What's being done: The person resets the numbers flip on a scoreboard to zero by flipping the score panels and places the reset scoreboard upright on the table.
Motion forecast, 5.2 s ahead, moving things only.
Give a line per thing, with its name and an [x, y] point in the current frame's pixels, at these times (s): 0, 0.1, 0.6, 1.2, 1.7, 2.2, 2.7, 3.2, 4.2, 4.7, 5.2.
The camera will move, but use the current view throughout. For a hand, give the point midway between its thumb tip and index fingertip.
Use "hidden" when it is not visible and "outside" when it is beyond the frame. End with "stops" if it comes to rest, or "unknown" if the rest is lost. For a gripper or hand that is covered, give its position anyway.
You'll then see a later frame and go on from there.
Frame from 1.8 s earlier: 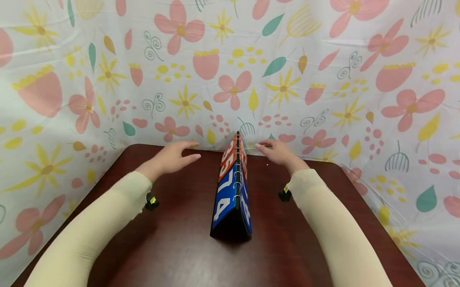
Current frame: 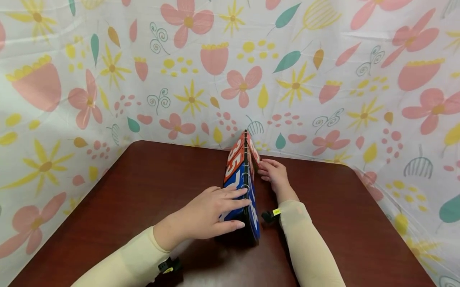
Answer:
right hand: [270, 160] [270, 161] [272, 162] [272, 160] [274, 159] [276, 158] [277, 158] [276, 159] [283, 145] [279, 136] [263, 132]

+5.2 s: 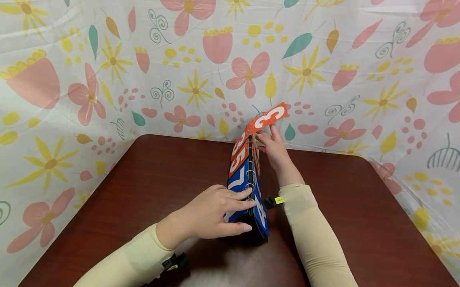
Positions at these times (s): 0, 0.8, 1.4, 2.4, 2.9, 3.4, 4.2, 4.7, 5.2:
left hand: [261, 215] [260, 216] [259, 219] [261, 227] stops
right hand: [271, 124] [249, 136] [248, 138] [245, 145] [245, 141] [243, 144] [253, 137] [260, 147] [266, 149]

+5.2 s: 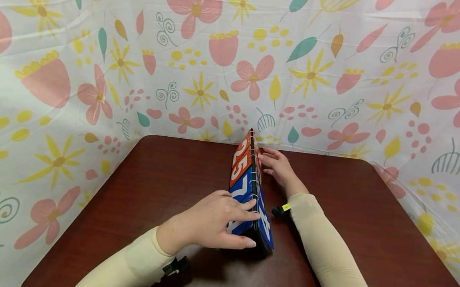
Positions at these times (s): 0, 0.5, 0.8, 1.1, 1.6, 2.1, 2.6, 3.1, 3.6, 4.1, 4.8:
left hand: [265, 229] [266, 225] [268, 226] [272, 228] [274, 228] stops
right hand: [269, 151] [276, 156] [279, 156] [280, 155] [282, 151] [275, 150] [280, 143] [294, 135] [288, 121] [261, 135] [250, 147]

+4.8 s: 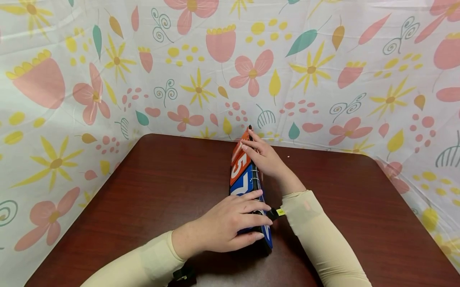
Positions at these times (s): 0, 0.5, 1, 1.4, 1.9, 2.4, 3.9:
right hand: [250, 144] [257, 135] [268, 145] [268, 149] [277, 150] [280, 151] [294, 137]

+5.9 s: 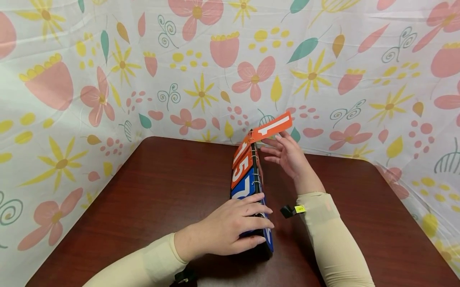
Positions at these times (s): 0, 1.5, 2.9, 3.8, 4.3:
right hand: [282, 130] [271, 129] [270, 164] [280, 169] [279, 165]

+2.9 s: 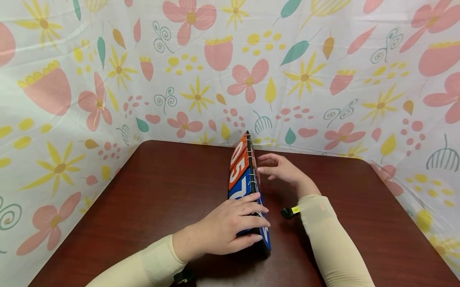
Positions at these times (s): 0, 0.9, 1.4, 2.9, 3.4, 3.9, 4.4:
right hand: [266, 164] [276, 169] [274, 165] [293, 128] [272, 135] [257, 149] [254, 153]

